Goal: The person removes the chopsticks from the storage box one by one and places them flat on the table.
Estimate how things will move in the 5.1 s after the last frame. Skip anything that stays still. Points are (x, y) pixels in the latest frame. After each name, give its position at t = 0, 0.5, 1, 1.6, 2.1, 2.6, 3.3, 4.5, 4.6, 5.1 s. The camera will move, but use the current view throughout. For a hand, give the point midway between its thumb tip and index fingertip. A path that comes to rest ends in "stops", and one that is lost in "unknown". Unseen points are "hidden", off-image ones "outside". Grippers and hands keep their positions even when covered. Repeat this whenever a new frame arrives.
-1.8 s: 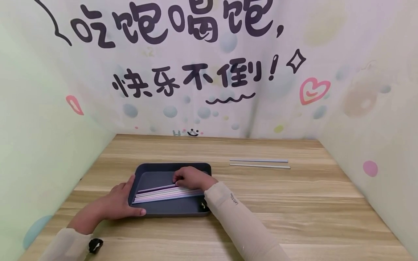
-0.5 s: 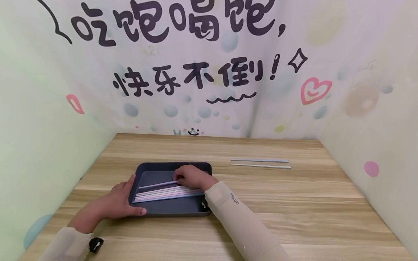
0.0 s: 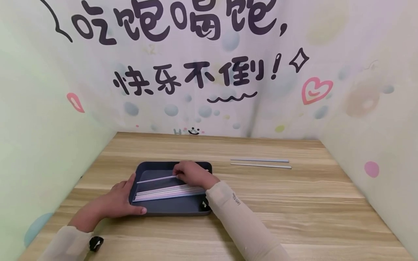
purple chopstick: (172, 177) (172, 174) (178, 168) (200, 161) (225, 162) (241, 162) (258, 167) (262, 173) stops
right hand: (175, 177) (174, 173) (181, 166) (202, 160) (223, 161) (241, 162) (258, 168) (262, 172) stops

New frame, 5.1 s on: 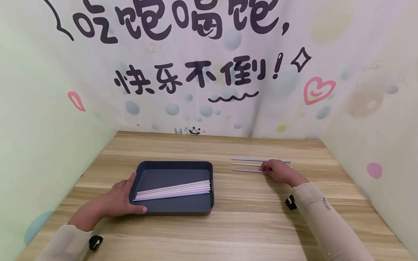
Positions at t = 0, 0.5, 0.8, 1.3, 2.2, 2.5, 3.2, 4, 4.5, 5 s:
right hand: (263, 171) (263, 171) (262, 169) (238, 159) (199, 159) (186, 160) (169, 179) (175, 184) stops

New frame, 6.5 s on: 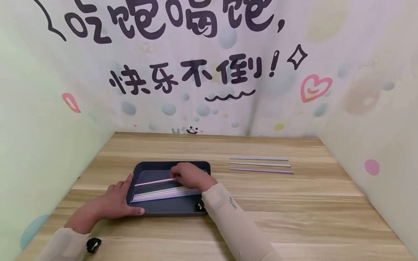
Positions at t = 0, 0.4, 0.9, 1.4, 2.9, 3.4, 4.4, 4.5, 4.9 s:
pink chopstick: (171, 180) (173, 176) (177, 169) (189, 167) (255, 173) (265, 176) stops
right hand: (173, 179) (174, 176) (179, 169) (192, 166) (254, 173) (265, 175) stops

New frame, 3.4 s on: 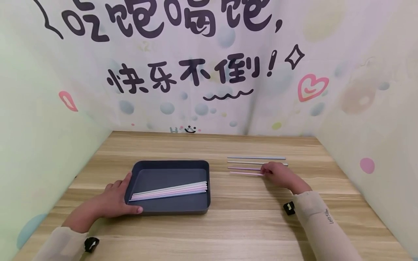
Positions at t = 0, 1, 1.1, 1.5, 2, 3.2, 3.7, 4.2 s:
right hand: (262, 174) (262, 176) (261, 176) (261, 176) (254, 170) (193, 165) (179, 169) (167, 175)

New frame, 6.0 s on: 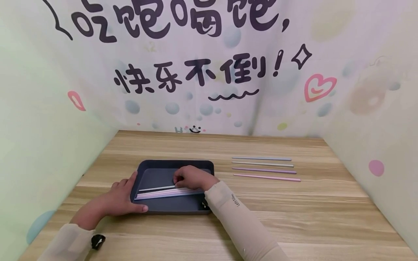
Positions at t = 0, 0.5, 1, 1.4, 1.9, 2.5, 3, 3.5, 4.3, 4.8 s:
pale green chopstick: (174, 186) (175, 186) (175, 185) (174, 181) (170, 178) (184, 168) (217, 166) (245, 172) (266, 179) (270, 184)
right hand: (176, 185) (176, 185) (176, 183) (175, 181) (172, 178) (186, 166) (216, 164) (242, 171) (264, 179) (269, 182)

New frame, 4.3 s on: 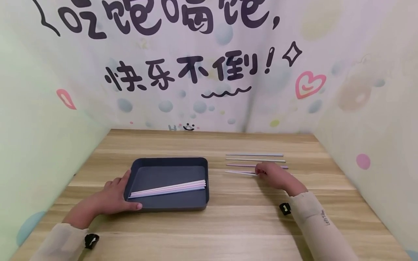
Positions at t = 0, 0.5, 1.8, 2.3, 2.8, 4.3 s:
right hand: (257, 175) (262, 178) (245, 172) (222, 166) (205, 165) (168, 185)

